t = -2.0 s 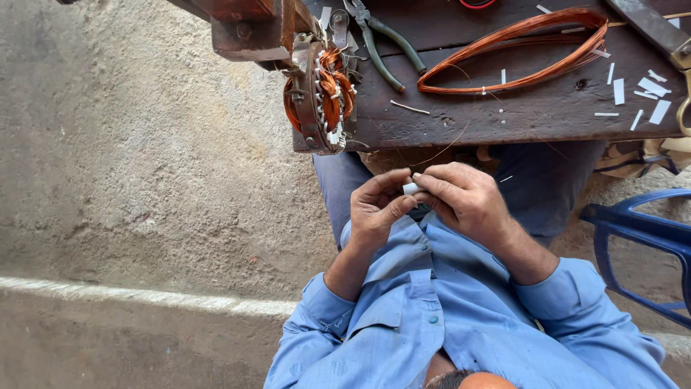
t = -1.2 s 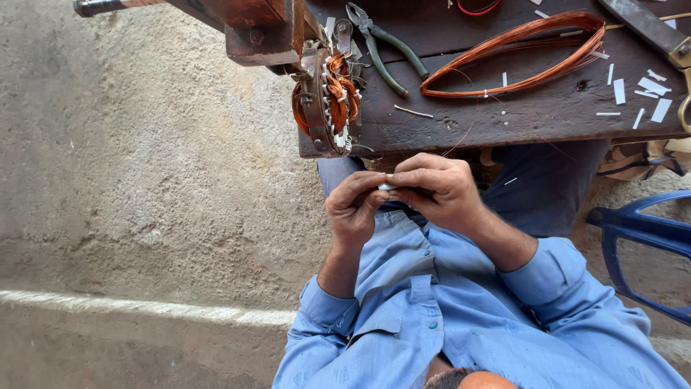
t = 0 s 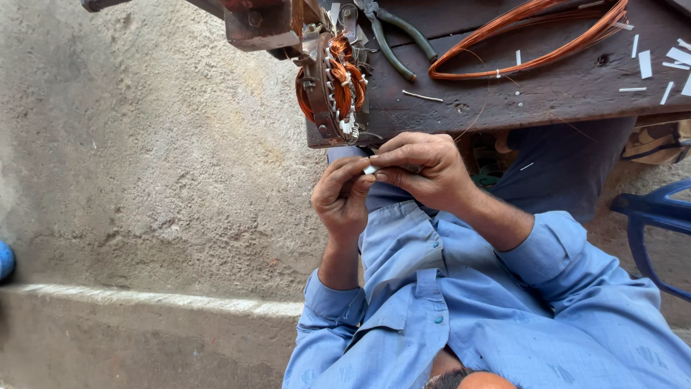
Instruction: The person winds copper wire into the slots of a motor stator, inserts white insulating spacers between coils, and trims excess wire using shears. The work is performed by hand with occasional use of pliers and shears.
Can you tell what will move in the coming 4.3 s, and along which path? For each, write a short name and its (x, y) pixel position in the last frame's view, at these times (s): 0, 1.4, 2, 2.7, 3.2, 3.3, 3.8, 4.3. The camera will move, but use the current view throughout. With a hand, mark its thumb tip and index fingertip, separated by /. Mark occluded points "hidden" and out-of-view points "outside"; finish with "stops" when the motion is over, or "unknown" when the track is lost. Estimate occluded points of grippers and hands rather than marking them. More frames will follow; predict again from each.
white insulating paper spacer: (369, 170) (348, 70) (347, 72) stops
left hand: (373, 175)/(365, 164) (323, 100)/(314, 83) (321, 98)/(314, 85) (322, 99)/(315, 89) (319, 97)/(314, 90) stops
right hand: (378, 178)/(377, 162) (354, 86)/(358, 71) (353, 89)/(355, 72) (352, 87)/(356, 72) (350, 88)/(351, 72) (351, 85)/(353, 71) (349, 84)/(356, 73) (352, 80)/(359, 77)

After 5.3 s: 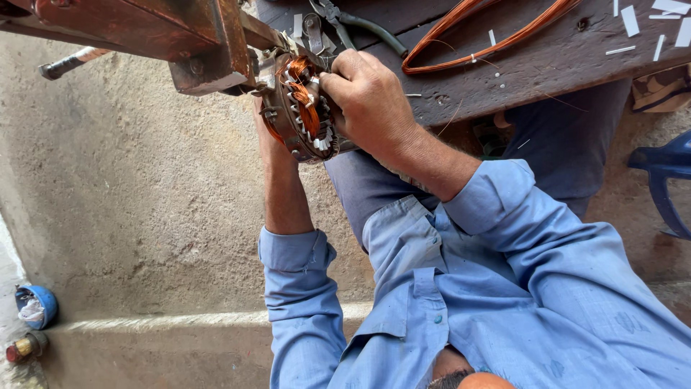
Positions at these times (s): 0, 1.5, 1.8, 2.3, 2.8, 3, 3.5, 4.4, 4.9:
left hand: (280, 87)/(285, 90) (297, 108)/(292, 100) (293, 106)/(290, 99) (293, 109)/(289, 100) (295, 112)/(287, 103) (288, 108)/(283, 100) (281, 108)/(285, 104) (305, 110)/(298, 101) (291, 114)/(286, 108)
right hand: (333, 101)/(326, 81) (324, 89)/(324, 81) (322, 92)/(327, 83) (320, 92)/(323, 79) (326, 87)/(320, 80) (325, 86)/(321, 82) (322, 85)/(326, 73) (321, 81)/(316, 69) (318, 81)/(315, 71)

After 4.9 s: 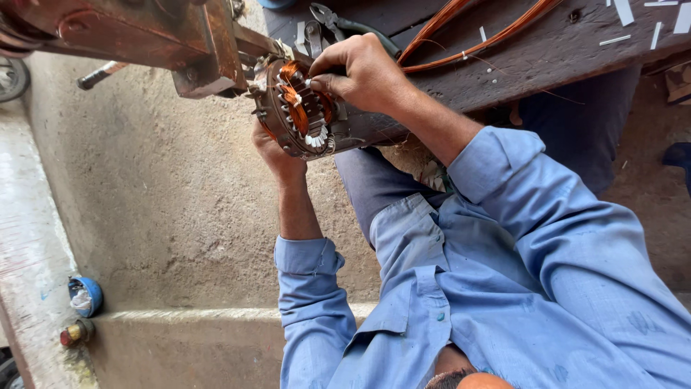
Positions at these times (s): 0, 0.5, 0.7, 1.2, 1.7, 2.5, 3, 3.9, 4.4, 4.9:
motor stator with copper windings: (294, 107) (297, 107) (300, 105) (324, 88) (320, 83) (319, 88) (305, 96) (307, 100) stops
left hand: (291, 114)/(287, 110) (305, 112)/(299, 110) (304, 112)/(299, 106) (298, 94)/(295, 82) (286, 96)/(283, 83) (294, 86)/(295, 81) (306, 105)/(311, 101) (303, 110)/(311, 104) (311, 108)/(315, 105) (302, 107)/(310, 103)
right hand: (312, 83)/(310, 73) (323, 89)/(317, 79) (323, 87)/(316, 81) (325, 66)/(327, 61) (325, 72)/(326, 67) (313, 75)/(315, 72) (324, 96)/(329, 76) (330, 82)/(333, 86) (323, 89)/(318, 77) (341, 110)/(334, 101)

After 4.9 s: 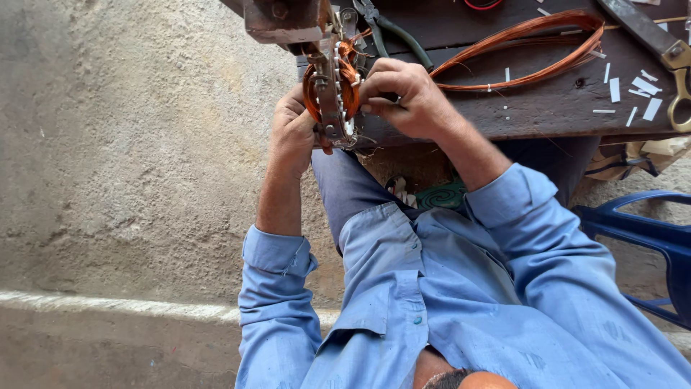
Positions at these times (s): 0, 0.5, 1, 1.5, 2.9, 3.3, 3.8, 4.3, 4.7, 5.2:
motor stator with copper windings: (331, 92) (353, 80) (360, 69) (360, 68) (341, 86) (329, 89) (324, 90) stops
left hand: (323, 96)/(332, 94) (319, 100)/(328, 85) (319, 109)/(319, 93) (325, 101)/(324, 91) (320, 86)/(330, 81) (322, 95)/(330, 96) (333, 104)/(332, 99) (319, 108)/(321, 101) (320, 108)/(322, 104) (328, 107)/(327, 104)
right hand: (363, 109)/(361, 99) (369, 102)/(370, 91) (364, 91)/(360, 90) (361, 94)/(358, 86) (379, 77)/(372, 81) (365, 84)/(371, 73) (356, 86)/(356, 73) (357, 86)/(341, 36) (354, 72)/(346, 58) (353, 78)/(359, 78)

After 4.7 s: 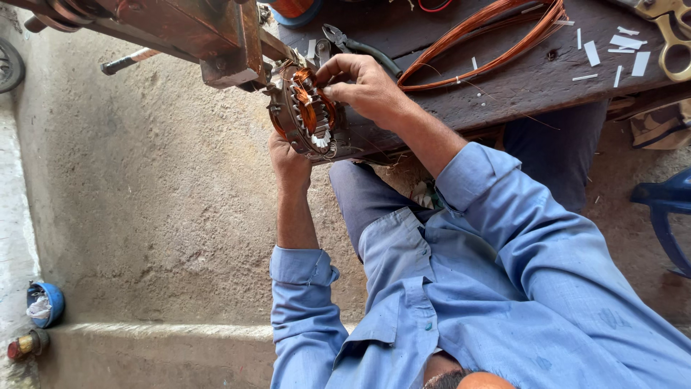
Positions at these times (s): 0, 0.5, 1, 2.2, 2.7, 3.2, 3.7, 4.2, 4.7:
left hand: (309, 128)/(310, 125) (313, 126)/(311, 124) (308, 125)/(309, 122) (276, 118)/(266, 97) (268, 103)/(264, 98) (275, 102)/(269, 95) stops
right hand: (326, 92)/(318, 81) (325, 97)/(332, 96) (325, 104)/(335, 105) (297, 117)/(296, 113) (304, 128)/(292, 120) (327, 125)/(318, 125) (329, 126)/(323, 121) (325, 127)/(314, 123) (320, 126)/(304, 119)

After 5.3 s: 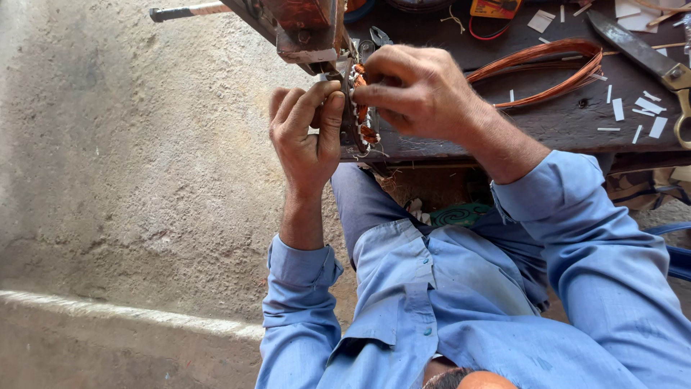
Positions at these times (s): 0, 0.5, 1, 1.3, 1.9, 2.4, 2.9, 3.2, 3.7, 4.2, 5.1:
long copper wire coil: (527, 73) (527, 73) (527, 73) (527, 73) (527, 73) (527, 73) (527, 73) (527, 73) (527, 73) (534, 92) (528, 110)
left hand: (341, 94)/(336, 84) (342, 93)/(335, 83) (335, 112)/(324, 90) (313, 150)/(306, 145) (336, 156)/(331, 131) (343, 144)/(338, 131) (322, 170)/(290, 142) (317, 168)/(317, 167) (465, 200)/(469, 194) (493, 150)/(499, 126) (481, 148)/(486, 117)
right hand: (377, 105)/(355, 95) (366, 90)/(360, 79) (409, 69)/(411, 52) (410, 123)/(411, 110) (374, 152)/(372, 126) (368, 143)/(367, 129) (423, 137)/(416, 121) (438, 170)/(435, 161) (513, 113)/(515, 99) (520, 126)/(527, 118) (505, 143)/(509, 132)

